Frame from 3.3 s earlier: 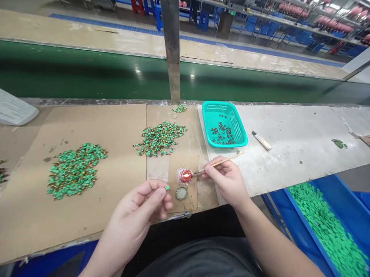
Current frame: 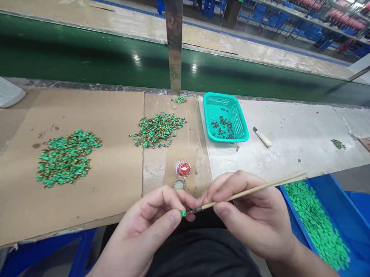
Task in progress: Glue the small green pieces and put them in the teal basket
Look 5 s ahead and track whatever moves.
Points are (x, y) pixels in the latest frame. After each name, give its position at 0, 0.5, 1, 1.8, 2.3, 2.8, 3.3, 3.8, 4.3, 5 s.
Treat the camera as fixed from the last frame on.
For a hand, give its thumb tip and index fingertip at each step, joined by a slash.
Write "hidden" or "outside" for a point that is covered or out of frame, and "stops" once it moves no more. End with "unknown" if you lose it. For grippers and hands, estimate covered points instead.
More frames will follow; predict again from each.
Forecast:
thin wooden glue brush: (246, 193) (246, 193) (244, 193) (256, 180) (234, 116) (221, 115) (239, 120) (260, 189) (255, 214) (247, 219)
small green plastic piece: (183, 214) (183, 214) (182, 213) (168, 201) (165, 197) (161, 193) (157, 187) (178, 206) (183, 219) (186, 215)
tiny dark brown part: hidden hidden hidden hidden hidden hidden hidden (208, 198) (193, 217) (190, 218)
left hand: (181, 206)/(179, 220) (180, 206)/(180, 218) (178, 206)/(178, 218) (168, 195)/(165, 203) unknown
right hand: (210, 206)/(214, 208) (210, 209)/(214, 209) (208, 210)/(212, 210) (227, 188)/(235, 185) (222, 111)/(219, 114) (213, 121)/(213, 114) (217, 113)/(219, 114) (197, 213)/(205, 204) (190, 223)/(192, 230) (202, 221)/(188, 234)

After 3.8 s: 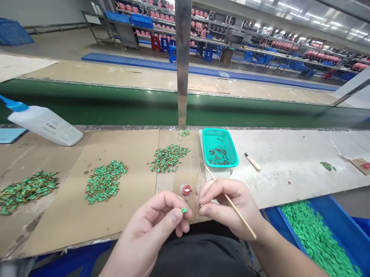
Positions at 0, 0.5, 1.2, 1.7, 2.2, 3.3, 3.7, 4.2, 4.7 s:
thin wooden glue brush: (229, 200) (223, 213) (222, 218) (221, 215) (222, 216) (223, 211) (228, 209) (222, 212) (216, 214)
small green plastic piece: (184, 211) (187, 217) (189, 218) (189, 216) (189, 218) (190, 211) stops
tiny dark brown part: (201, 205) (192, 215) (191, 218) (190, 215) (191, 217) (193, 210) (192, 212) hidden hidden
left hand: (184, 204)/(184, 219) (189, 211)/(187, 228) (190, 213)/(185, 232) (190, 210)/(186, 230) (191, 212)/(184, 234) (190, 209)/(189, 224) (186, 213)/(183, 220) (191, 213)/(183, 222) (189, 213)/(185, 223)
right hand: (194, 213)/(199, 209) (191, 219)/(191, 221) (198, 219)/(190, 226) (194, 218)/(189, 222) (193, 219)/(189, 226) (195, 210)/(193, 216) (200, 209)/(199, 212) (194, 216)/(193, 222) (192, 215)/(190, 222)

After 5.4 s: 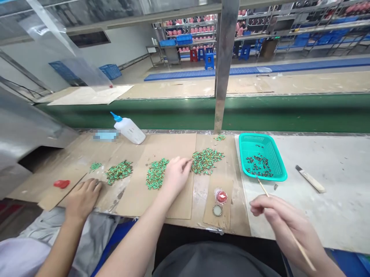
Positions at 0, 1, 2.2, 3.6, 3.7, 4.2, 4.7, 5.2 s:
thin wooden glue brush: (284, 222) (276, 200) (251, 185) (267, 209) (266, 209) (268, 212) (276, 214) (278, 215)
small green plastic piece: hidden hidden (183, 177) (222, 215) (221, 215) (222, 216) (222, 218) (221, 219)
left hand: (192, 163)/(189, 158) (175, 168)/(172, 165) (186, 180)/(181, 181) (226, 212)/(220, 222) stops
right hand: (263, 207)/(252, 211) (253, 192)/(245, 190) (242, 184)/(241, 191) (247, 218)/(249, 213) (245, 218)/(248, 214) (243, 220)/(244, 217) (240, 221)/(241, 220) (240, 221)/(242, 221)

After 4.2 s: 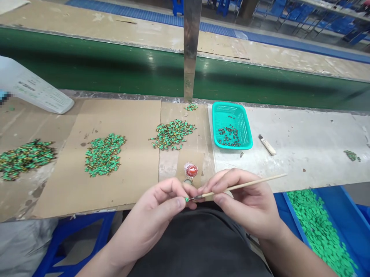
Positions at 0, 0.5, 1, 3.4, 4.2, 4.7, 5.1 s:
thin wooden glue brush: (238, 186) (246, 189) (248, 190) (224, 126) (248, 190) (249, 204) (238, 206)
small green plastic piece: (187, 199) (188, 201) (187, 203) (171, 186) (203, 195) stops
left hand: (191, 196)/(186, 207) (191, 198)/(187, 207) (191, 198)/(187, 208) (171, 185)/(167, 193) (207, 195)/(202, 202) (211, 196)/(203, 208) (208, 193)/(202, 212)
right hand: (212, 198)/(213, 198) (208, 201)/(209, 202) (208, 202)/(211, 205) (211, 129)/(212, 123) (220, 190)/(220, 203) (214, 200)/(220, 221) (220, 203)/(226, 229)

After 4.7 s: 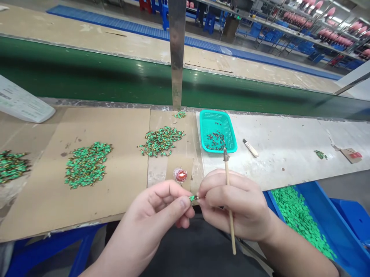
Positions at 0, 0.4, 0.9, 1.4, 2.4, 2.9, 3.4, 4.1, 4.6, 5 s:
thin wooden glue brush: (229, 200) (219, 202) (217, 200) (219, 200) (217, 203) (217, 204) (225, 198) (230, 190) (227, 191) (229, 193)
small green plastic piece: (192, 198) (192, 196) (188, 195) (187, 202) (186, 204) (187, 204) (192, 204) (186, 193) (178, 191) hidden
tiny dark brown part: (197, 198) (194, 196) (189, 195) (189, 202) hidden hidden hidden hidden hidden hidden
left hand: (196, 197)/(190, 210) (194, 195)/(189, 213) (191, 194)/(187, 211) (188, 197)/(183, 214) (188, 200)/(182, 217) (187, 199)/(183, 216) (194, 204)/(189, 215) (189, 189)/(185, 200) (185, 188)/(181, 204) (160, 147)/(156, 147)
right hand: (199, 200)/(204, 218) (202, 200)/(210, 226) (196, 196)/(193, 215) (192, 201)/(189, 210) (189, 205)/(188, 212) (189, 205)/(187, 213) (194, 204)/(193, 205) (203, 182)/(199, 187) (199, 184)/(195, 188) (203, 184)/(199, 189)

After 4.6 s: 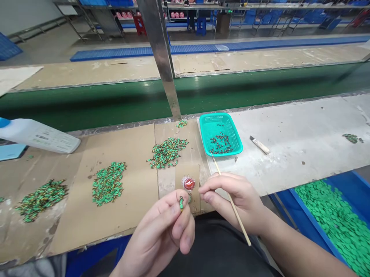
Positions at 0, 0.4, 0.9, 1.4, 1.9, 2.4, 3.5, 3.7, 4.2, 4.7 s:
thin wooden glue brush: (230, 199) (234, 200) (252, 191) (243, 188) (238, 184) (223, 166) (214, 173) (215, 173) (218, 193) (218, 194)
small green plastic piece: hidden hidden hidden hidden hidden (163, 193) (174, 196) (175, 196) (180, 212) (181, 215)
left hand: (187, 200)/(186, 216) (167, 158)/(164, 158) (124, 167)/(120, 163) (127, 166)/(123, 160) (130, 168)/(127, 170) (169, 195)/(165, 191) (178, 201)/(173, 195) (180, 197)/(176, 196) (184, 207)/(181, 218) (184, 209)/(181, 221)
right hand: (202, 194)/(198, 199) (207, 192)/(203, 198) (230, 175)/(220, 184) (220, 177)/(214, 183) (216, 176)/(213, 178) (210, 171)/(211, 173) (199, 179)/(204, 178) (201, 180)/(206, 179) (202, 204)/(204, 204) (201, 206)/(202, 207)

